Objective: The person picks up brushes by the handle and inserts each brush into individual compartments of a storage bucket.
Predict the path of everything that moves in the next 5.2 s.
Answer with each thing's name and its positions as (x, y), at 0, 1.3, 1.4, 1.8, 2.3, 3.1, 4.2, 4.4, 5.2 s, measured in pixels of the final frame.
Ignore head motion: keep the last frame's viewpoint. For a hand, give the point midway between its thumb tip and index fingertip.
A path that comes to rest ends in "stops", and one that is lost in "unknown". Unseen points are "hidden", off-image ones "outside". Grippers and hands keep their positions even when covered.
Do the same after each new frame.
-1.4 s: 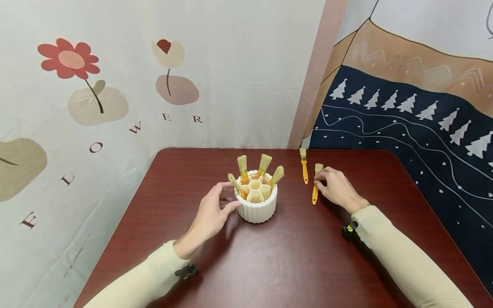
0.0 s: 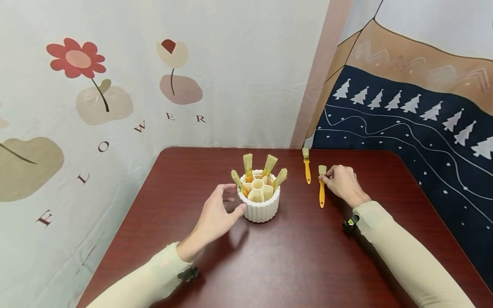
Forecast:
yellow-handled paintbrush: (322, 186) (324, 182) (323, 182) (320, 180) (313, 176) (303, 177) (283, 175) (278, 174) (268, 178)
right hand: (317, 178) (315, 177) (314, 177) (312, 173) (306, 169) (298, 170) (281, 174) (277, 175) (266, 181)

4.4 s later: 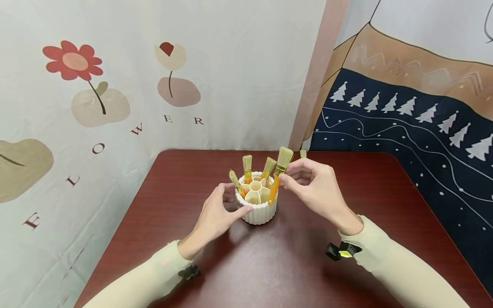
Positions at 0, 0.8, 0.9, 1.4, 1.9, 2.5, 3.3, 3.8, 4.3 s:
yellow-handled paintbrush: (277, 176) (267, 180) (266, 182) (259, 186) (256, 190) (252, 196) (248, 197) stops
right hand: (276, 178) (265, 183) (264, 184) (258, 189) (253, 193) (247, 199) (244, 202) stops

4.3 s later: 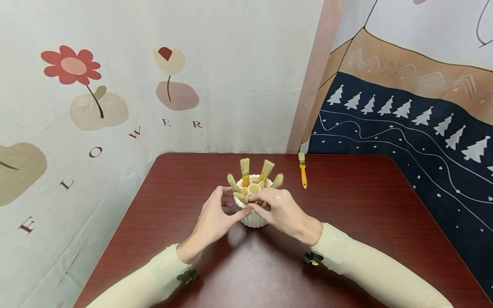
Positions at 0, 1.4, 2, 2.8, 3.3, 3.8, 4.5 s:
right hand: (241, 206) (245, 204) (250, 201) (265, 187) (280, 172) (287, 166) (294, 167)

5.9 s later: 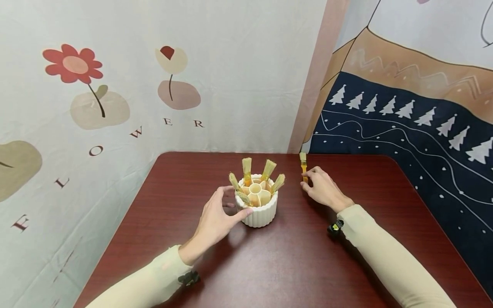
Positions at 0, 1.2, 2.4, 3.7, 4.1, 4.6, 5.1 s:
yellow-handled paintbrush: (304, 170) (305, 172) (295, 183) (292, 184) (292, 183) (294, 181) (296, 180)
right hand: (296, 180) (299, 184) (302, 192) (281, 184) (281, 184) (284, 182) (286, 178)

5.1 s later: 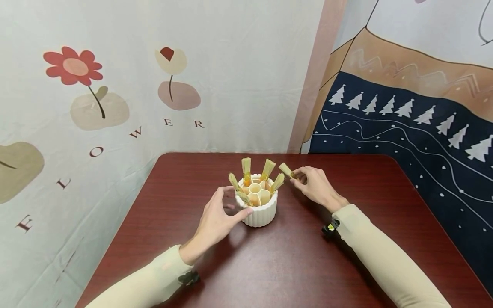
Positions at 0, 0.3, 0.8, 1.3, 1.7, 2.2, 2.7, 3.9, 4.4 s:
yellow-handled paintbrush: (296, 180) (297, 180) (300, 179) (299, 178) (299, 178) (291, 179) (279, 181) (268, 195) (266, 197)
right hand: (286, 179) (287, 177) (289, 175) (291, 175) (290, 176) (283, 179) (273, 182) (263, 196) (261, 200)

